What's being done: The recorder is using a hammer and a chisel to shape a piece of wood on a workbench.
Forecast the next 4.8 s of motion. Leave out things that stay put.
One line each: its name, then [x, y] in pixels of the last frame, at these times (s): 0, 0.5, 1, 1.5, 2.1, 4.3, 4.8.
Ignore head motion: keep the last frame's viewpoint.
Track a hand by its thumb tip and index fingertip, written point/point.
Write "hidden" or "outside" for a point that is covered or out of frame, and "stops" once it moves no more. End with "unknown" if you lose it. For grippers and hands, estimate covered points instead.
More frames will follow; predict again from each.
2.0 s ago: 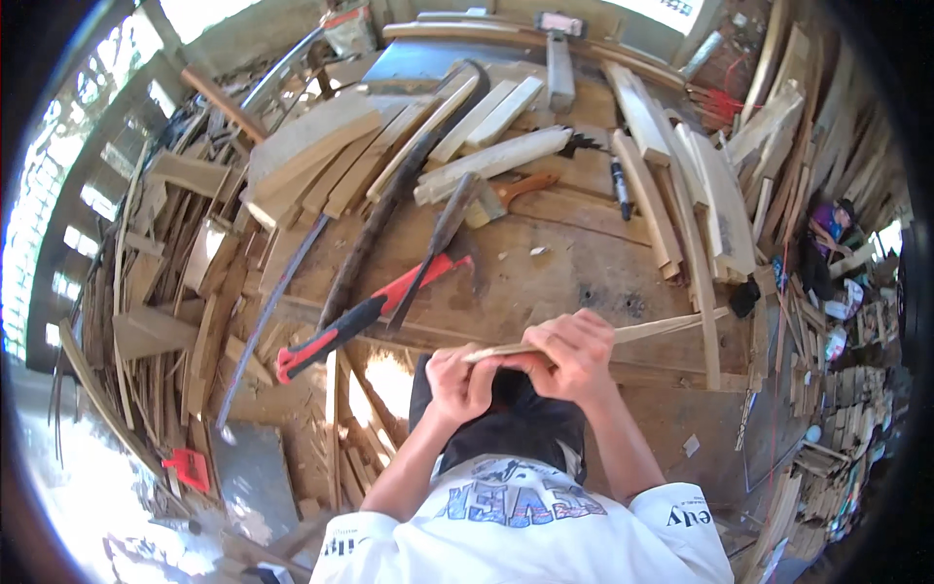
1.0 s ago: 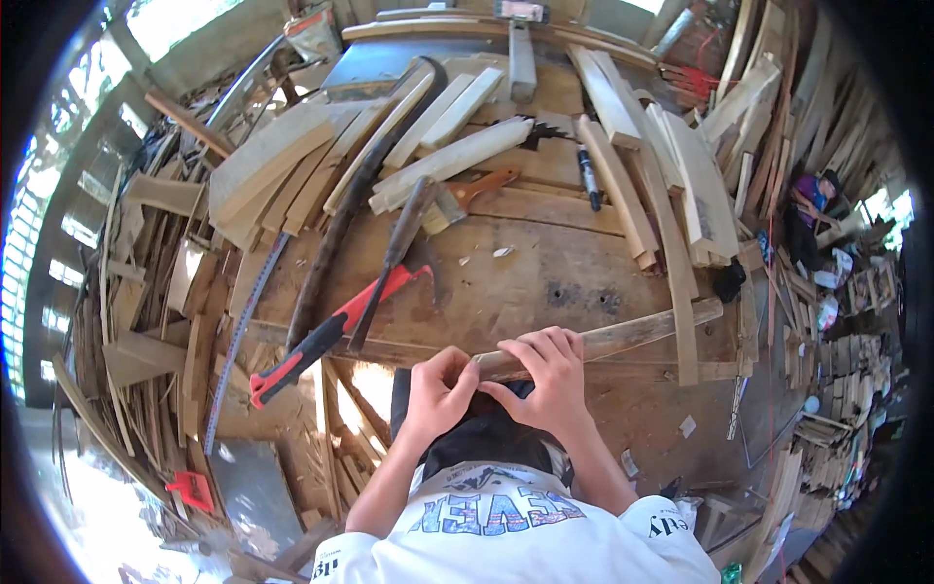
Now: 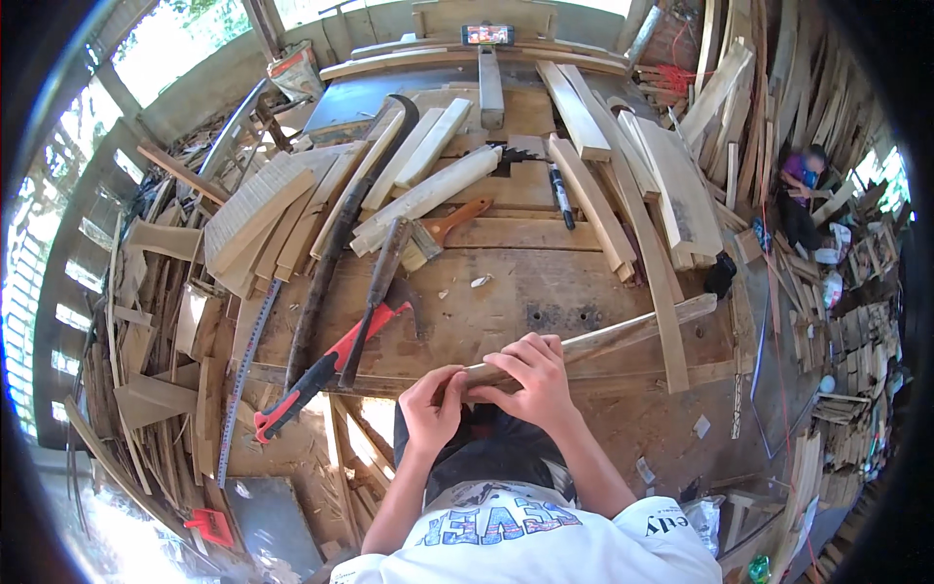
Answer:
wooden-handled chisel: [374, 296] [374, 296] [374, 296] [374, 296] [377, 289] [488, 281] [486, 291]
left hand: [458, 372]/[458, 371] [422, 364]/[423, 361] [469, 371]/[467, 369] [477, 358]/[471, 375] [389, 308]/[366, 302] [497, 384]/[490, 359] [490, 380]/[495, 348]
right hand: [477, 395]/[492, 360] [476, 392]/[495, 361] [480, 391]/[496, 359] [486, 387]/[507, 356] [491, 356]/[498, 334] [446, 303]/[479, 299] [442, 312]/[475, 305]

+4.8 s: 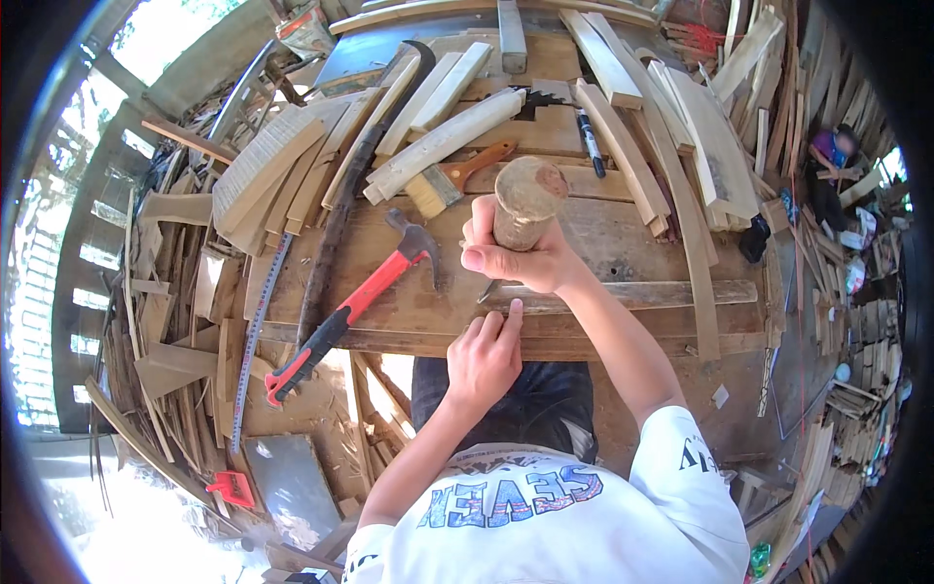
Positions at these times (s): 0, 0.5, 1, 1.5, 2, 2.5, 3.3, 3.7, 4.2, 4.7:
wooden-handled chisel: [511, 238] [494, 246] [478, 232] [483, 239] [521, 305] [564, 297] [568, 320] [560, 300] [562, 283] [536, 300]
red and black claw hammer: [350, 310] [351, 305] [209, 212] [285, 231] [369, 291] [377, 296] [391, 302] stops
left hand: [513, 335]/[518, 301] [389, 302]/[362, 275] [192, 255]/[243, 265] [284, 269]/[292, 290] [376, 292]/[372, 298] [393, 277]/[379, 272] [419, 294]/[401, 272] [434, 293]/[412, 264] [618, 279]/[594, 264] [598, 288]/[597, 268]
right hand: [461, 261]/[498, 253] [450, 280]/[474, 273] [435, 262]/[463, 257] [442, 269]/[469, 266] [472, 332]/[495, 319] [537, 315]/[569, 310] [539, 347]/[570, 339] [525, 325]/[555, 312] [518, 295]/[521, 239] [527, 299]/[540, 275]

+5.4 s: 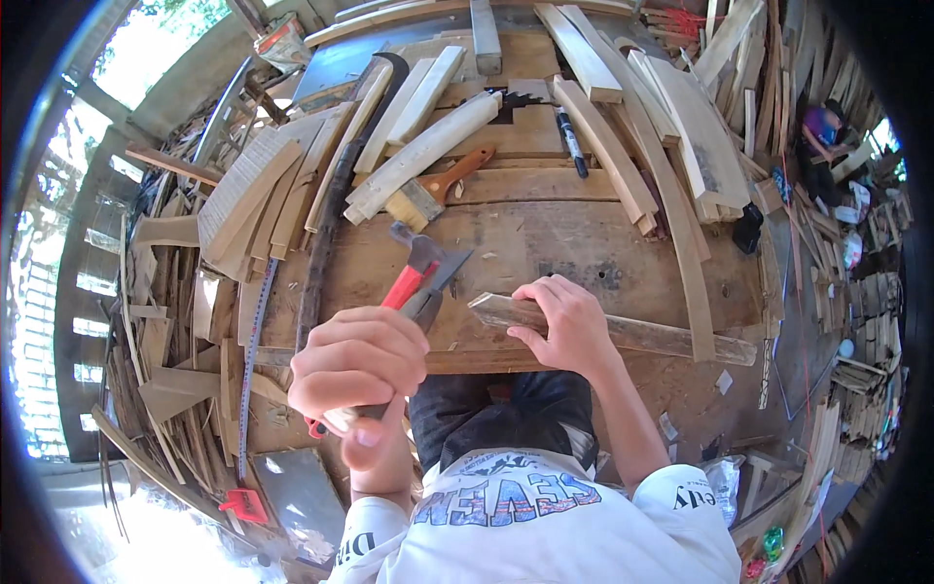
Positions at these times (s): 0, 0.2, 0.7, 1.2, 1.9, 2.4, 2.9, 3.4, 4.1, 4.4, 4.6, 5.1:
thin wooden strip with pointed ends: [620, 331] [620, 334] [623, 381] [648, 511] [592, 500] [582, 483] [570, 482] [576, 474] [607, 473] [763, 435] [766, 433] [725, 392]
wooden-handled chisel: [409, 324] [398, 335] [443, 283] [483, 316] [482, 306] stops
left hand: [383, 441]/[389, 396] [304, 399]/[325, 368] [307, 323]/[335, 307] [434, 355]/[421, 354] [589, 480]/[614, 445] [595, 476]/[599, 452] [586, 485]/[588, 467] [590, 477]/[591, 456] [588, 460]/[587, 434] [562, 402]/[551, 391] [553, 396]/[543, 372] [542, 388]/[539, 380]
right hand: [515, 330]/[525, 301] [521, 334]/[531, 305] [553, 370]/[592, 360] [623, 573]/[640, 544] outside outside outside outside [608, 546]/[604, 526] [651, 433]/[658, 392] [631, 415]/[641, 390] [628, 381]/[644, 355]

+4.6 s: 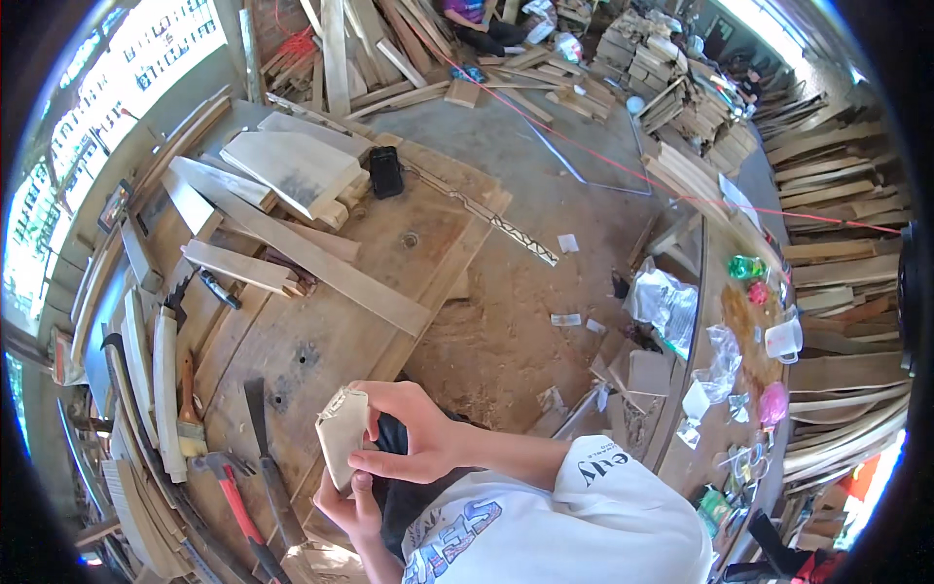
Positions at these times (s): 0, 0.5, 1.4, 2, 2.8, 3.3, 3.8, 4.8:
thin wooden strip with pointed ends: [343, 441] [351, 427] [375, 432] [389, 443] stops
left hand: [359, 472]/[352, 456] [368, 463]/[365, 458] [383, 475]/[365, 454] [408, 461]/[375, 464] [406, 458]/[377, 456] [409, 452]/[380, 448] [405, 453]/[374, 451] [414, 460]/[385, 447]
right hand: [354, 465]/[359, 432] [346, 435]/[340, 404] [365, 425]/[363, 396] [458, 357]/[400, 357] [398, 369]/[439, 360] [407, 342]/[449, 345] [433, 338]/[433, 343] [448, 332]/[435, 340]

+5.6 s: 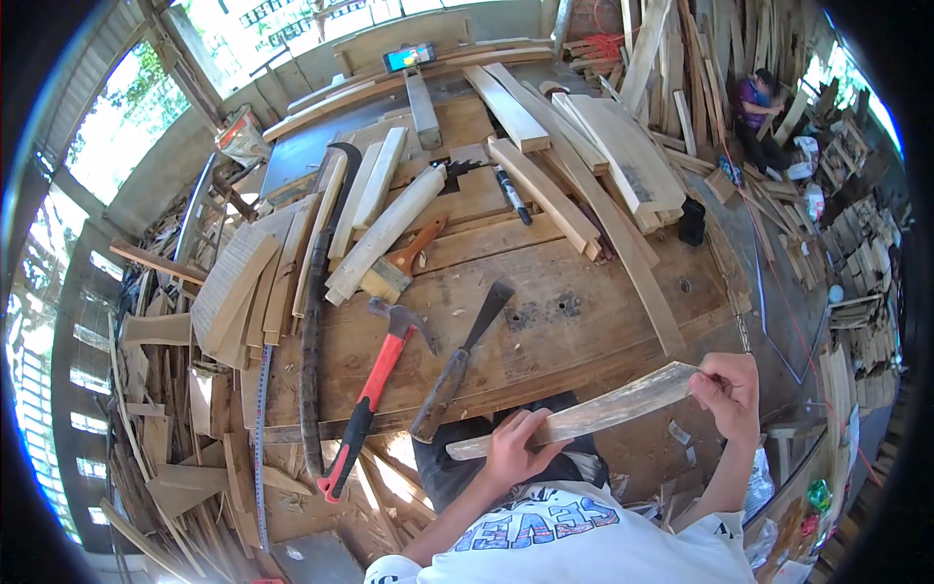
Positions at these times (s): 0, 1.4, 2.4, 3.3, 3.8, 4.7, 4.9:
thin wooden strip with pointed ends: [581, 419] [554, 430] [540, 415] [552, 375] [555, 362] [586, 350] [585, 354]
wooden-handled chisel: [460, 356] [460, 356] [460, 356] [460, 356] [460, 356] [410, 377] [373, 399]
left hand: [564, 441]/[552, 415] [532, 442]/[521, 421] [509, 457]/[495, 433] [542, 427]/[514, 401] [398, 399]/[383, 388] [414, 425]/[397, 407] [386, 452]/[366, 436]
right hand: [694, 378]/[705, 393] [713, 356]/[722, 367] [614, 387]/[606, 372] [646, 317]/[573, 342] [550, 349]/[545, 385] [485, 355]/[515, 354] [464, 372]/[492, 364]

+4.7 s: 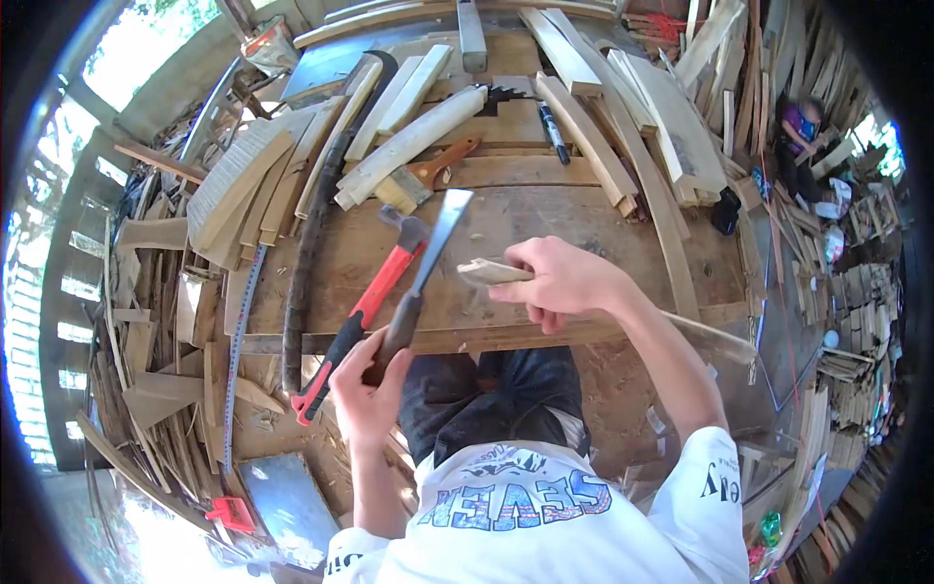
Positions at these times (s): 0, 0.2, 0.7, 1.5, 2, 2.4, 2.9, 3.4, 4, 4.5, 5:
thin wooden strip with pointed ends: [613, 302] [611, 308] [599, 300] [625, 282] [627, 284] [631, 283] [635, 283] [632, 283] [625, 277] stops
wooden-handled chisel: [413, 296] [368, 315] [383, 326] [397, 254] [483, 201] [496, 194] [510, 203] [504, 204] [494, 196] [457, 182] [455, 189]
left hand: [408, 351]/[393, 328] [371, 376]/[353, 356] [379, 384]/[357, 360] [373, 243]/[354, 201] [502, 172]/[496, 135] [529, 178]/[519, 132] [549, 193]/[536, 148] [531, 182]/[520, 137] [525, 170]/[497, 145] [471, 137]/[454, 103] [406, 138]/[472, 130]
right hand: [500, 286]/[531, 293] [473, 301]/[502, 300] [472, 322]/[505, 290] [537, 289]/[555, 282] [538, 284]/[562, 287] [537, 280]/[559, 286] [536, 280]/[558, 284] [535, 278]/[559, 285] [526, 202]/[493, 150] [485, 212]/[470, 218] [482, 195]/[429, 208]

